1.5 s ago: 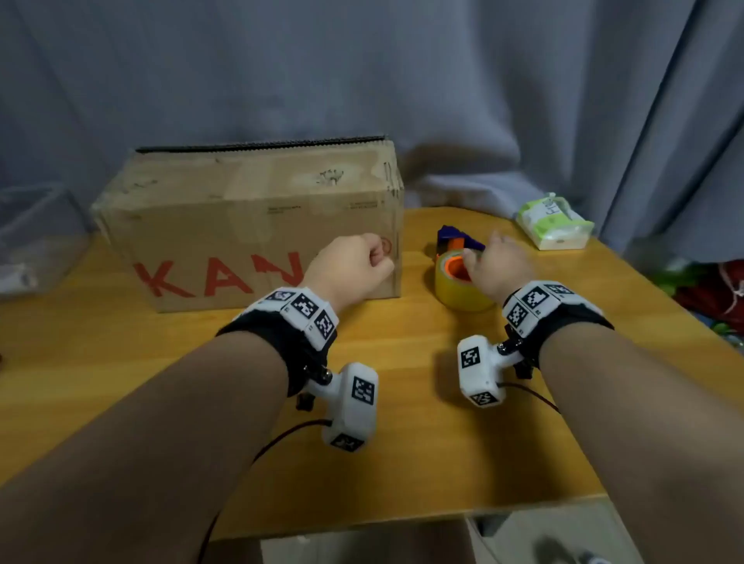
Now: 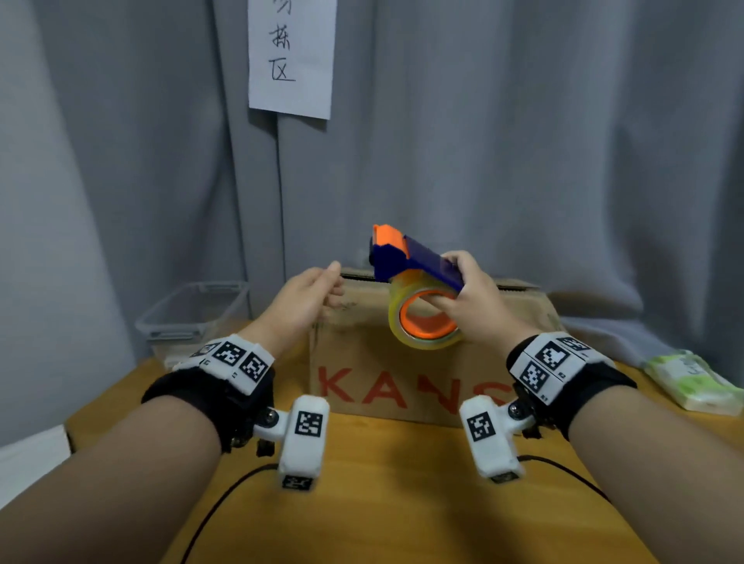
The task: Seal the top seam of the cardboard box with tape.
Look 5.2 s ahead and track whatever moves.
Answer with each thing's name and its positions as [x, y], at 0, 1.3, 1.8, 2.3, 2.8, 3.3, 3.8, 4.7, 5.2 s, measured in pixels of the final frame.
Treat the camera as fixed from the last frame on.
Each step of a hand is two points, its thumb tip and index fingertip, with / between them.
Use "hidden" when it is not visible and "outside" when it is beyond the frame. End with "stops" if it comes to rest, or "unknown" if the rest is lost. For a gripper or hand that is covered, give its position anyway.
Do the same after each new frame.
blue and orange tape dispenser: [418, 291] [431, 262] [425, 263] [396, 239] [414, 260] [452, 284] [444, 272] [438, 303] [426, 305]
left hand: [337, 260]/[347, 280] [369, 229]/[367, 241] [329, 231]/[323, 236] [359, 278]/[337, 241] [369, 300]/[355, 271] [399, 335]/[369, 291] [324, 249]/[328, 266] [317, 287]/[315, 303] [304, 278]/[300, 293]
right hand: [419, 293]/[435, 265] [420, 278]/[419, 208] [417, 278]/[428, 237] [396, 250]/[402, 212] [417, 265]/[424, 231] [455, 294]/[462, 245] [466, 269]/[448, 244] [438, 301]/[420, 276] [412, 312]/[389, 263]

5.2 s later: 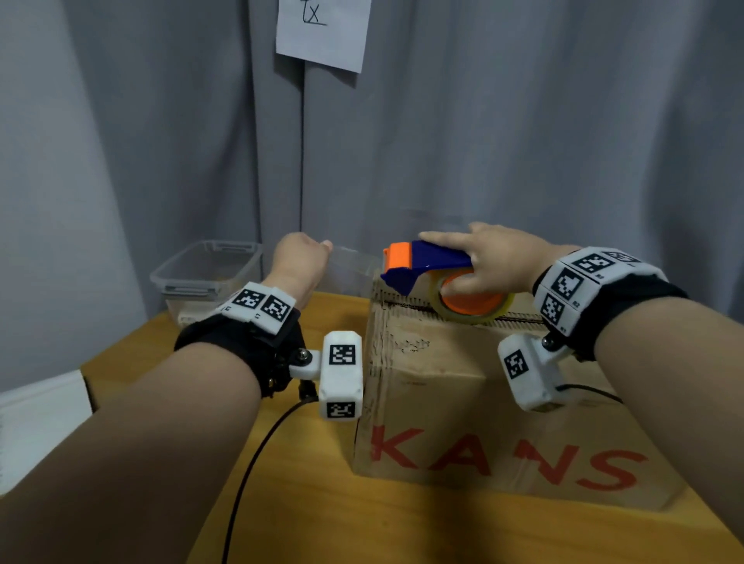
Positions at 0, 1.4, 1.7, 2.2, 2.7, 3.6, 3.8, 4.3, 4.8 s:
blue and orange tape dispenser: [453, 278] [456, 285] [448, 287] [455, 286] [454, 288] [449, 290] [449, 289] [459, 285] [470, 280]
left hand: [329, 241]/[325, 256] [304, 292]/[303, 301] [334, 293]/[299, 313] [348, 303]/[321, 321] [370, 319]/[332, 348] [371, 247]/[413, 280] [365, 269]/[402, 290] [418, 319]/[409, 274] [418, 320]/[402, 278]
right hand: [440, 283]/[419, 231] [409, 285]/[405, 253] [402, 292]/[402, 261] [410, 291]/[410, 265] [407, 296]/[407, 269] [402, 295]/[405, 273] [402, 296]/[408, 272] [416, 288]/[432, 254] [429, 268]/[424, 252]

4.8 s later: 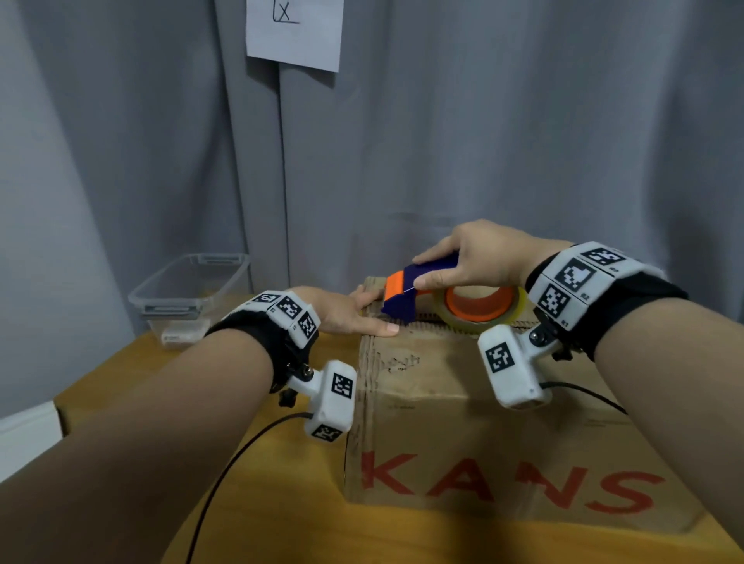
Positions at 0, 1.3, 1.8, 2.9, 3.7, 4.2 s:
brown cardboard box with red lettering: [511, 405] [486, 424] [468, 425] [480, 427] [477, 420] [451, 409]
blue and orange tape dispenser: [458, 291] [471, 301] [468, 298] [502, 311] [568, 321] [527, 313]
left hand: [404, 336]/[389, 288] [410, 333]/[376, 294] [413, 337]/[382, 296] [443, 349]/[416, 304] [463, 355]/[424, 308] [453, 355]/[430, 313]
right hand: [412, 280]/[408, 261] [431, 290]/[432, 261] [421, 285]/[421, 263] [452, 306]/[452, 283] [522, 305]/[509, 289] [479, 289]/[482, 277]

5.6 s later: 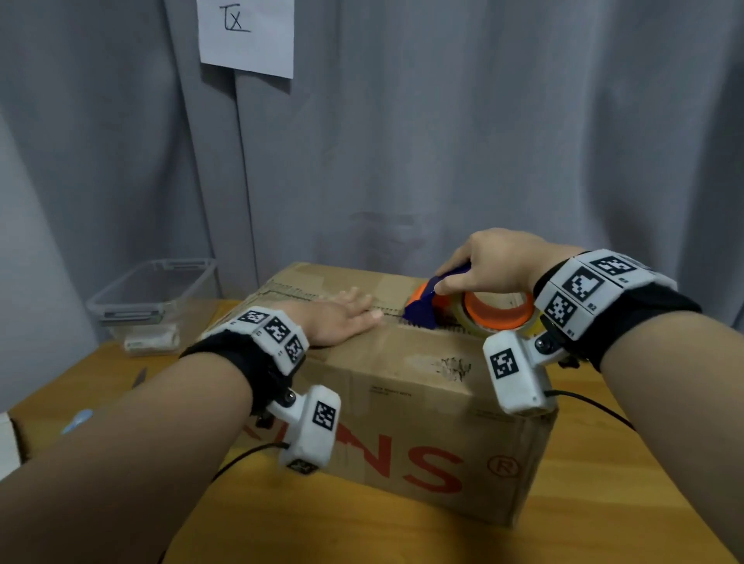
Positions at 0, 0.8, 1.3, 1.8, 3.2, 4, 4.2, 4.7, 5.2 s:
brown cardboard box with red lettering: [378, 384] [374, 377] [368, 378] [370, 378] [347, 364] [349, 367] [347, 367] [351, 367] [407, 355]
blue and orange tape dispenser: [477, 300] [473, 302] [539, 288] [533, 306] [510, 290] [559, 323] [555, 331] [556, 337] [560, 365]
left hand: [379, 316]/[368, 297] [430, 332]/[409, 294] [421, 330]/[398, 295] [468, 345]/[445, 303] [456, 321]/[424, 291] [502, 342]/[473, 304] [449, 328]/[432, 301] [538, 385]/[492, 337] [497, 390]/[488, 327]
right hand: [432, 284]/[432, 280] [424, 296]/[435, 286] [490, 281]/[482, 263] [478, 290]/[476, 283] [469, 270]/[466, 255] [522, 297]/[509, 284] [530, 304]/[514, 287] [521, 309]/[524, 288] [531, 334]/[516, 299]

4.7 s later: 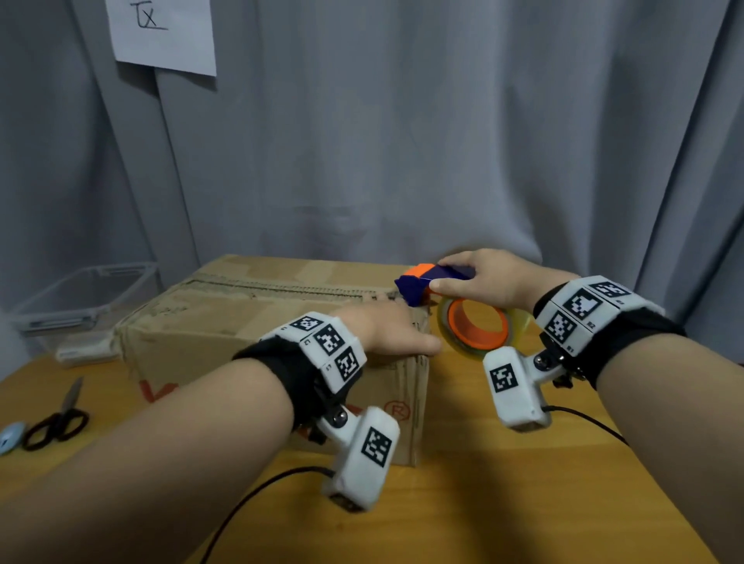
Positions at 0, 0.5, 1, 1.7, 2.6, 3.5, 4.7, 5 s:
brown cardboard box with red lettering: [282, 351] [335, 334] [339, 334] [320, 341] stops
blue and orange tape dispenser: [463, 306] [473, 343] [540, 400] [444, 477] outside outside outside outside
left hand: [445, 348]/[413, 312] [409, 356]/[408, 303] [417, 355]/[407, 291] [362, 350]/[400, 321] [398, 327]/[385, 312] [374, 345]/[351, 312] [354, 366]/[375, 342] [362, 367]/[376, 344]
right hand: [428, 283]/[437, 265] [434, 303]/[426, 274] [475, 325]/[460, 295] [418, 398]/[424, 344] [444, 449]/[444, 368] [400, 462]/[407, 378] [380, 443]/[393, 385] [388, 451]/[395, 402]

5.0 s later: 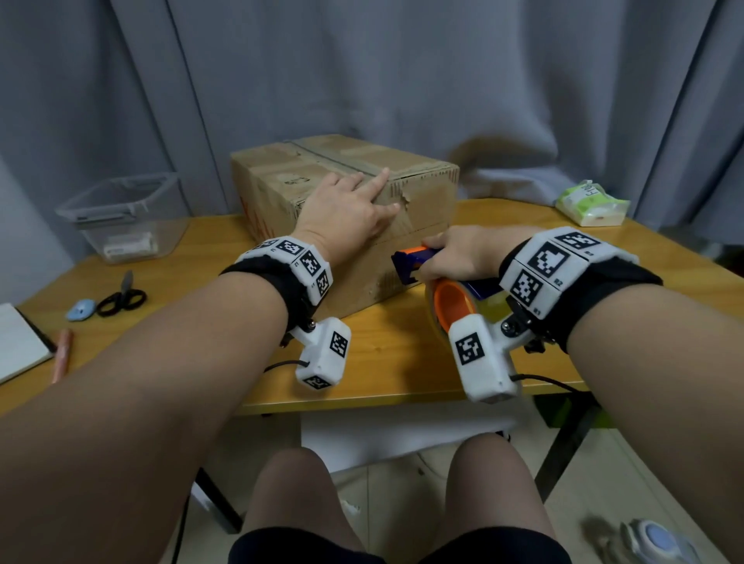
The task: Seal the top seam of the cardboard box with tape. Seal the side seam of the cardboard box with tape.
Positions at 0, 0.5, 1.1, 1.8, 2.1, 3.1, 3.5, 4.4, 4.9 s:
brown cardboard box with red lettering: [343, 216] [343, 216] [343, 216] [343, 216] [343, 216] [343, 216] [343, 216] [351, 210] [378, 213]
blue and orange tape dispenser: [450, 291] [463, 277] [470, 237] [504, 252] [473, 254] [473, 254] [473, 254] [473, 254] [501, 275]
left hand: [391, 214]/[402, 200] [392, 213]/[403, 199] [393, 209]/[395, 204] [389, 219]/[391, 219] [387, 221]/[390, 221] [390, 172]/[381, 180] [401, 210]/[374, 186] [398, 215]/[383, 175] [421, 217]/[392, 183]
right hand: [419, 276]/[421, 249] [426, 278]/[433, 266] [465, 240]/[476, 222] [511, 247]/[510, 259] [475, 225]/[483, 219] [401, 229]/[402, 241] [402, 237]/[413, 251] [421, 210]/[398, 173] [511, 273]/[521, 276]

